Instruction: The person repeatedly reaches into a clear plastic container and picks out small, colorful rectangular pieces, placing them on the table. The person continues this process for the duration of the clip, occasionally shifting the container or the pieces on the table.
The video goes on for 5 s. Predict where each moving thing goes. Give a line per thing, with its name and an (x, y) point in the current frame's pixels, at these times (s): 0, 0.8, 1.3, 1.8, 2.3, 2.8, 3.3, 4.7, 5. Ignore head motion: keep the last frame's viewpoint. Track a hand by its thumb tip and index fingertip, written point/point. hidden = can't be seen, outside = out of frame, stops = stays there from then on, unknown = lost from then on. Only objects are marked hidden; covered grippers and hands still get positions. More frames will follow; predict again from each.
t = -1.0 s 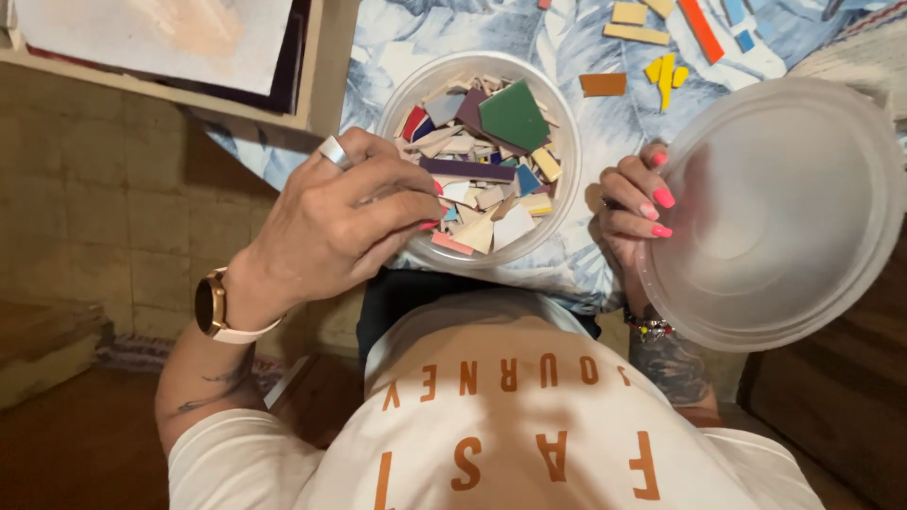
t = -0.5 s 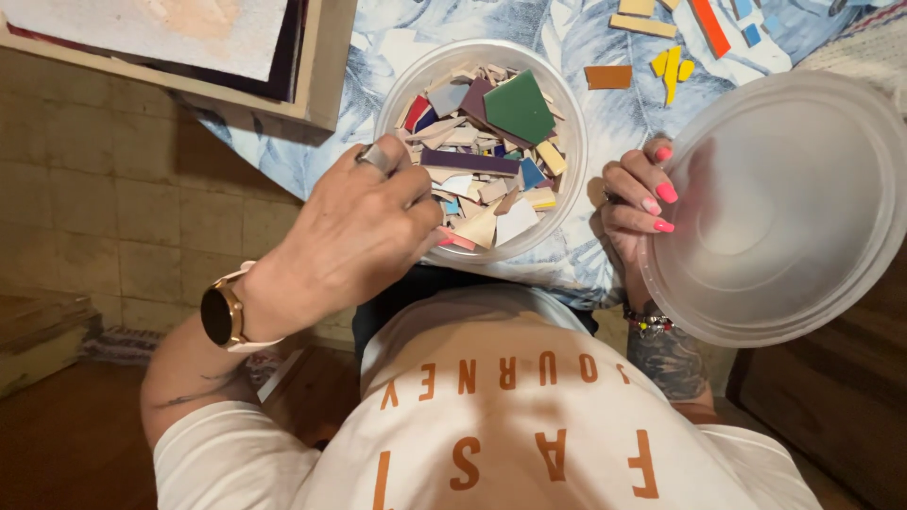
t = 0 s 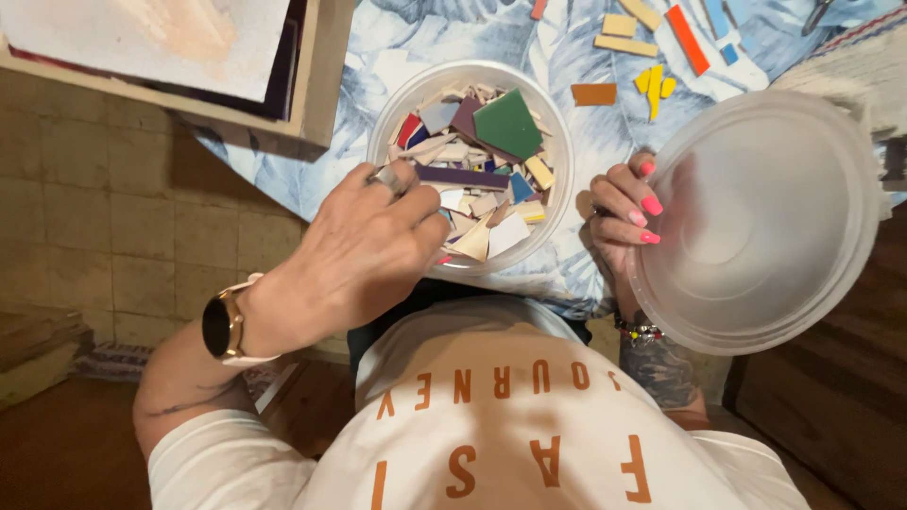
narrow salmon pink tile piece: (444, 258) (455, 115) (456, 122) (453, 121) (466, 146) hidden hidden hidden hidden
large green tile piece: (506, 125) (506, 125) (506, 125) (506, 125) (506, 125) (516, 133) (479, 160) hidden hidden
left hand: (416, 228)/(415, 240) (431, 124)/(433, 134) (434, 134)/(436, 143) (430, 137)/(432, 146) (441, 155)/(441, 156) (505, 163)/(530, 121) (474, 202)/(485, 179) (488, 199)/(505, 184) (481, 204)/(503, 188)
right hand: (644, 161)/(657, 178) (651, 175)/(651, 160) (654, 172)/(650, 161) (653, 172)/(649, 161) (650, 172)/(650, 160) (647, 158)/(653, 174) (642, 157)/(655, 170) (647, 161)/(659, 164) (643, 161)/(660, 183)

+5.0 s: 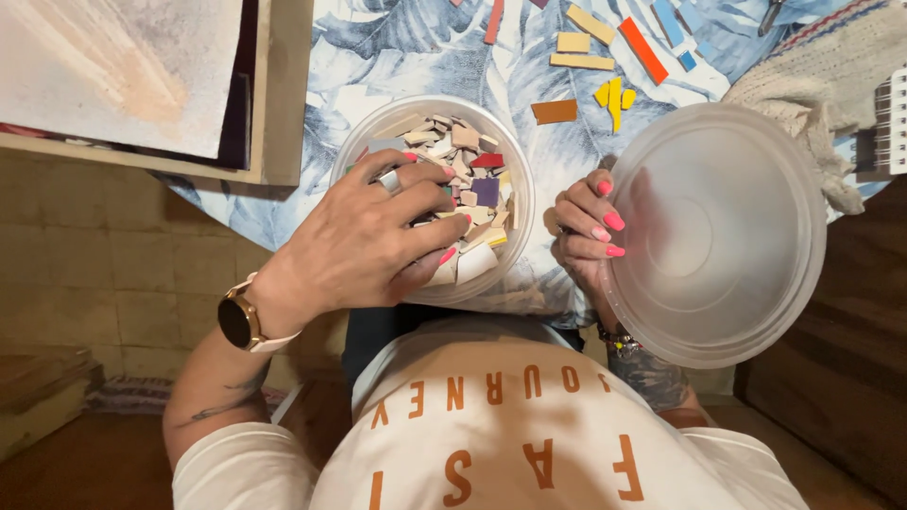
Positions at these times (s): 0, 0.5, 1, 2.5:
translucent round plastic lid: (713, 235) (620, 240) (525, 227) (404, 223)
clear plastic container of tile pieces: (434, 198) (434, 198) (434, 198) (429, 221)
left hand: (440, 242)/(459, 226) (374, 246)/(388, 227) (357, 265)/(352, 204) (302, 249)/(288, 175)
right hand: (601, 186)/(617, 208) (619, 196)/(588, 161) (571, 177)/(566, 143) (488, 203)/(503, 176)

